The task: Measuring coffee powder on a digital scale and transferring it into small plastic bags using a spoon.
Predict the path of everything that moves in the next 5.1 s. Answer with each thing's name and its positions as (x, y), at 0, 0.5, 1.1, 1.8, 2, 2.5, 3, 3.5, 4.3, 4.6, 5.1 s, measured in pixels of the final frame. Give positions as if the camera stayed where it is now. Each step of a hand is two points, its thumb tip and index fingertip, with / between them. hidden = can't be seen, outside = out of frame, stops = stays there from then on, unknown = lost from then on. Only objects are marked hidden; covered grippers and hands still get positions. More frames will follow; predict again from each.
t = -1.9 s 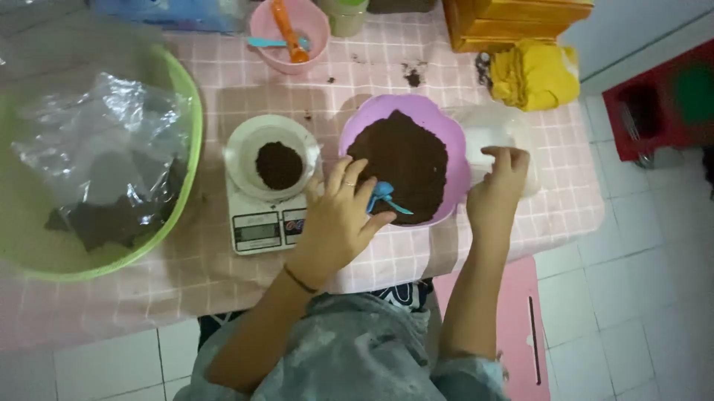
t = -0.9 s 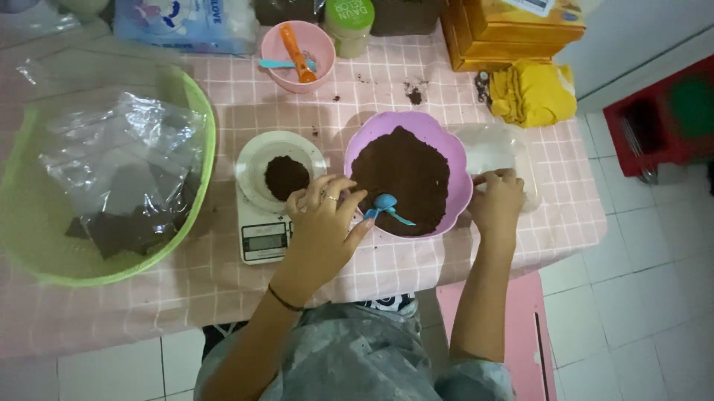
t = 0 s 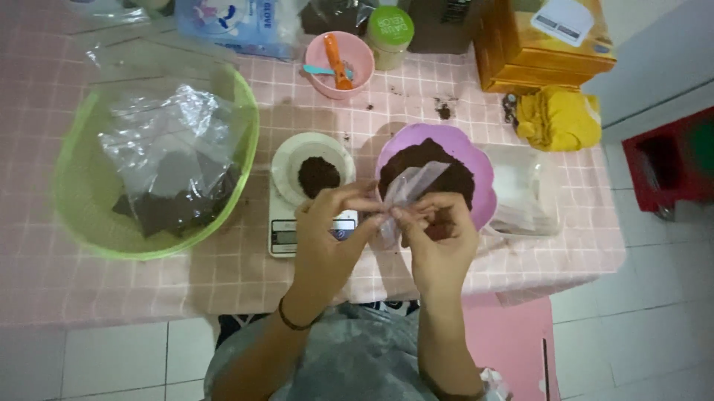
small clear plastic bag: (408, 195) (356, 187) (387, 206) (367, 203) (363, 207) (352, 208) (375, 233) (375, 228) (326, 217) (271, 218) (238, 223)
teal plastic spoon: (427, 226) (427, 226) (427, 226) (427, 226) (427, 226) (427, 226) (427, 226) (427, 226) (420, 223) (417, 222) (458, 189)
left hand: (389, 218)/(380, 198) (376, 235)/(357, 204) (339, 224)/(295, 158) (315, 206)/(297, 169) (304, 191)/(286, 155) (395, 247)/(385, 206) (384, 236)/(376, 198) (374, 224)/(375, 207) (359, 219)/(328, 180) (306, 206)/(284, 184) (256, 236)/(237, 176)
right hand: (395, 207)/(421, 202) (373, 225)/(374, 221) (412, 214)/(412, 219) (420, 217)/(419, 219) (417, 218)/(414, 218) (385, 228)/(384, 230) (395, 226)/(393, 226) (372, 239)/(373, 223) (428, 226)/(431, 213) (413, 231)/(415, 219) (483, 196)/(486, 194)

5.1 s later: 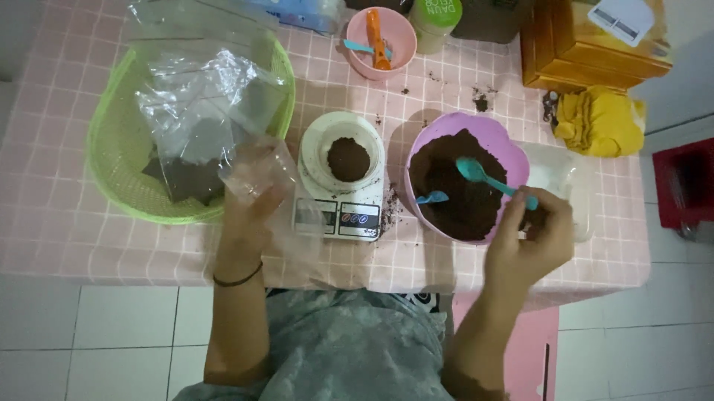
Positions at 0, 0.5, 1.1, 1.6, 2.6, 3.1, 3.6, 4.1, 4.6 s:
small clear plastic bag: (271, 195) (298, 201) (301, 194) (335, 174) (247, 171) (203, 207) (305, 180) (314, 172) (335, 169)
teal plastic spoon: (494, 183) (370, 163) (361, 176) (388, 169) (368, 160) (372, 159) (358, 171) (367, 173) (367, 177)
left hand: (288, 210)/(274, 146) (302, 186)/(291, 144) (333, 199)/(313, 158) (357, 186)/(326, 143) (290, 172)/(245, 129) (240, 215)/(212, 171) (334, 184)/(315, 151) (334, 181)/(307, 134) (351, 178)/(324, 135)
right hand: (524, 192)/(528, 191) (383, 181)/(383, 187) (378, 187)/(384, 189) (412, 187)/(423, 194) (383, 183)/(388, 190) (385, 178)/(390, 189) (372, 187)/(378, 188) (384, 182)/(390, 187) (394, 192)/(405, 199)

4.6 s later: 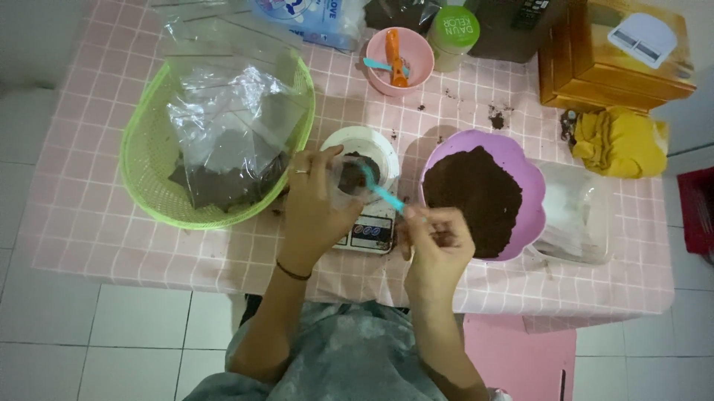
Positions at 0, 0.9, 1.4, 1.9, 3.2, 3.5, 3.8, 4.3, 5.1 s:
small clear plastic bag: (350, 184) (310, 196) (329, 197) (346, 195) (317, 190) (321, 191) (334, 193) (348, 191) (326, 191)
teal plastic spoon: (382, 193) (372, 197) (386, 191) (390, 200) (359, 199) (364, 197) (380, 195) (377, 205) (389, 168)
left hand: (366, 193)/(341, 151) (331, 195)/(303, 156) (349, 206)/(328, 166) (369, 201)/(337, 162) (345, 193)/(313, 147) (346, 197)/(316, 149) (349, 198)/(326, 155) (364, 200)/(342, 156) (343, 196)/(320, 154)
right hand: (407, 208)/(418, 216) (382, 208)/(389, 207) (405, 201)/(411, 206) (420, 216)/(427, 220) (368, 215)/(381, 223) (375, 213)/(385, 226) (390, 217)/(402, 231) (389, 232)/(405, 242) (409, 170)/(411, 169)

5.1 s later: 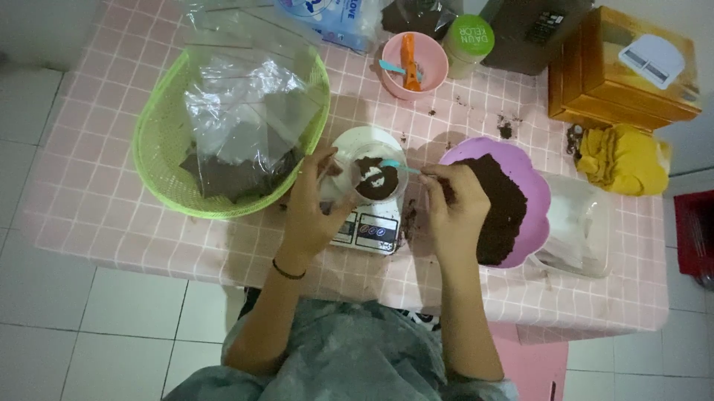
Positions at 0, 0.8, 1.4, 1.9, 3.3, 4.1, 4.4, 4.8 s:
small clear plastic bag: (337, 186) (335, 190) (328, 185) (331, 183) (352, 189) (333, 173) (329, 170) (324, 169)
teal plastic spoon: (402, 167) (395, 186) (368, 204) (365, 197) (373, 193) (370, 189) (370, 186) (374, 185)
left hand: (354, 192)/(334, 149) (356, 192)/(337, 154) (345, 192)/(335, 158) (345, 192)/(335, 157) (369, 199)/(351, 158) (348, 172)/(329, 136) (347, 165)/(325, 138) (339, 164)/(318, 139)
right hand: (421, 171)/(423, 170) (402, 204)/(406, 205) (371, 223)/(379, 225) (369, 218)/(377, 233) (393, 227)/(399, 237) (383, 213)/(382, 223) stops

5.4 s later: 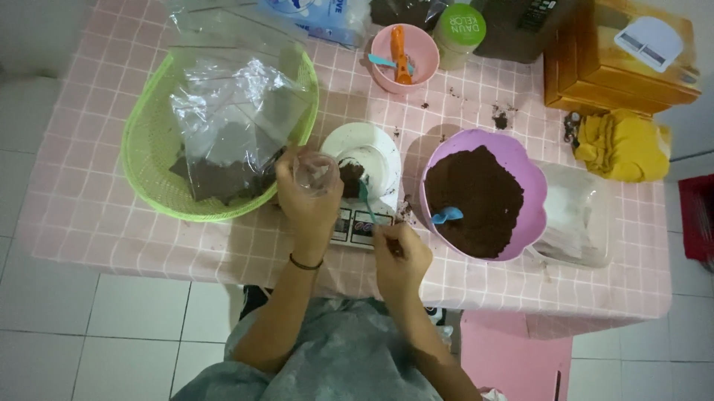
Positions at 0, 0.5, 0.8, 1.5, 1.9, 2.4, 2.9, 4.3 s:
small clear plastic bag: (316, 175) (318, 179) (328, 176) (349, 183) (353, 183) (337, 182) (329, 180) (327, 189)
teal plastic spoon: (367, 203) (358, 190) (373, 186) (379, 198) (388, 193) (380, 197) (366, 198) (365, 205)
left hand: (337, 163)/(303, 148) (331, 168)/(297, 155) (344, 168)/(312, 152) (355, 192)/(336, 155) (357, 194)/(340, 153) (353, 184)/(313, 146) (343, 182)/(318, 150) (339, 175)/(318, 158)
right hand: (376, 227)/(379, 236) (370, 211)/(382, 222) (385, 207)/(395, 218) (395, 223)/(408, 231) (392, 227)/(404, 238) (396, 228)/(401, 239) (377, 223)/(381, 228) (375, 227)/(385, 238)

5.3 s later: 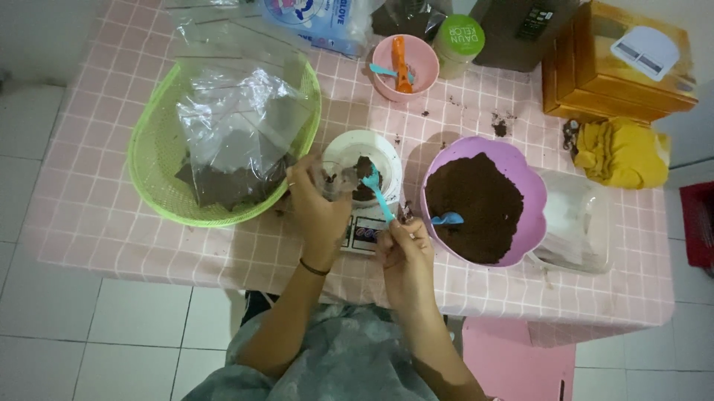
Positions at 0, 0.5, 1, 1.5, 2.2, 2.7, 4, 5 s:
small clear plastic bag: (336, 184) (350, 186) (346, 186) (338, 190) (339, 193) (340, 196) (356, 180) (362, 198)
teal plastic spoon: (379, 197) (379, 200) (394, 188) (378, 194) (382, 197) (372, 209) (382, 194) hidden
small clear plastic cup: (364, 174) (365, 175) (365, 175) (374, 187) (372, 185) (372, 180) (377, 175) (377, 175)
left hand: (349, 175)/(319, 158) (357, 199)/(339, 161) (355, 190)/(332, 158) (348, 182)/(328, 162) (344, 188)/(333, 169) (350, 186)/(336, 172) (352, 182)/(339, 156) (379, 201)/(354, 162)
right hand: (395, 223)/(404, 234) (396, 224)/(407, 235) (405, 220)/(407, 232) (394, 217)/(391, 218) (390, 220)/(390, 232) (378, 236)/(382, 238) (398, 217)/(404, 222) (443, 200)/(456, 200)

